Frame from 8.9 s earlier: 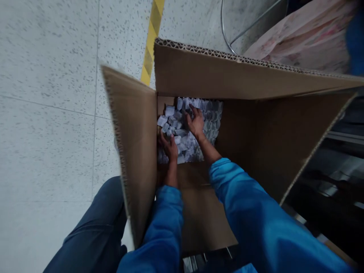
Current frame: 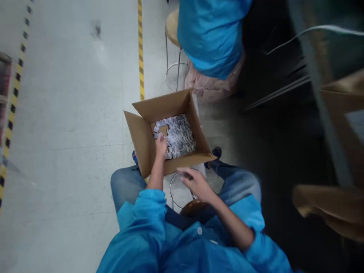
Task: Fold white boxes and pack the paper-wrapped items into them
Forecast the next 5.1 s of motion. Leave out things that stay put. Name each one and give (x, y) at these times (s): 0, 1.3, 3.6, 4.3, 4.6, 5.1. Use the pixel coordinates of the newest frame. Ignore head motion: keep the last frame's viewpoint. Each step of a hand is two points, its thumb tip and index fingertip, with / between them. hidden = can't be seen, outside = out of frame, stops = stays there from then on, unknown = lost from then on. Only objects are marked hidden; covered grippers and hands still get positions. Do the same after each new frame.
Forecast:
handful of paper-wrapped items: hidden (166, 146) hidden outside hidden hidden
left hand: (169, 135)/(166, 132) (165, 141)/(165, 143) unknown
right hand: (181, 178)/(175, 170) (166, 143)/(169, 138) unknown

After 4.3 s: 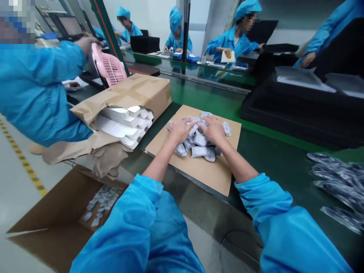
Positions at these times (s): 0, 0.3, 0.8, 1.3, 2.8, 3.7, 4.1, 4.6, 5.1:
stack of flat white boxes: hidden hidden hidden hidden (128, 115) (127, 117) (129, 118) (118, 120) (120, 119)
left hand: (192, 122)/(190, 122) (160, 174)/(156, 165) (95, 242)/(98, 230) (128, 149)/(129, 141) (118, 125)/(118, 121) (115, 113)/(122, 114) (121, 111)/(123, 115) (112, 118)/(118, 121) (112, 120)/(118, 122)
right hand: (200, 124)/(201, 118) (191, 145)/(186, 135) (181, 192)/(175, 192) (174, 191)/(171, 188) (138, 120)/(142, 115) (137, 112)/(137, 115) (136, 110)/(136, 110) (128, 117)/(127, 117) (132, 109)/(123, 108)

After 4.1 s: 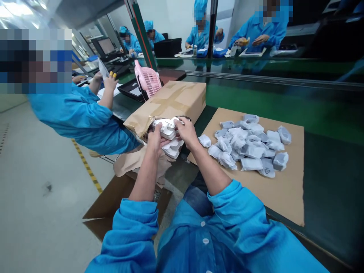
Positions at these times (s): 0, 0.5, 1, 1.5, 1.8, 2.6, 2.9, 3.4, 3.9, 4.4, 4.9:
stack of flat white boxes: (168, 128) (160, 132) (160, 130) (167, 131) (188, 147) (351, 233) outside outside (273, 208) (232, 201) (230, 208)
white paper band: hidden hidden hidden hidden hidden (326, 218) (351, 213) (363, 224) (277, 184) (221, 202) (217, 208)
brown cardboard sheet: (253, 155) (253, 155) (253, 155) (253, 155) (253, 155) (237, 154) (228, 155) (234, 158) (254, 157) stops
left hand: (161, 122)/(162, 125) (155, 130)/(158, 132) (154, 132)/(158, 133) (165, 128)/(166, 129) (191, 154)/(179, 149) (205, 127)/(205, 123) (214, 124)/(212, 120) (228, 126)/(224, 120) (262, 194)/(259, 161) (221, 202)/(219, 196) (216, 208)/(214, 208)
right hand: (175, 120)/(173, 120) (169, 129)/(167, 128) (172, 120)/(164, 119) (169, 115)/(162, 110) (189, 129)/(185, 128) outside/(362, 219) outside/(363, 216) outside (317, 212)/(287, 189) (255, 209)/(235, 186) (247, 217)/(231, 201)

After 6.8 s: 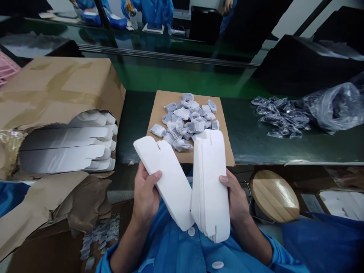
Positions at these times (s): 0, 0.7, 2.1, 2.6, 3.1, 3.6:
stack of flat white boxes: (211, 184) (235, 169) (142, 123) (119, 88) (134, 105) (133, 98)
stack of flat white boxes: (165, 180) (136, 106) (134, 92) (134, 92) hidden hidden
white paper band: hidden (202, 190) (190, 130) (178, 185) (182, 177) (182, 183)
left hand: (162, 168)/(154, 154) (140, 79)/(141, 81) (117, 113)/(121, 104) (111, 50)/(118, 61) (140, 85)/(136, 83) (154, 114)/(154, 108)
right hand: (220, 176)/(213, 165) (245, 157)/(232, 144) (163, 169)/(156, 161) (198, 180)/(188, 178) (201, 175)/(190, 173) (202, 180)/(191, 178)

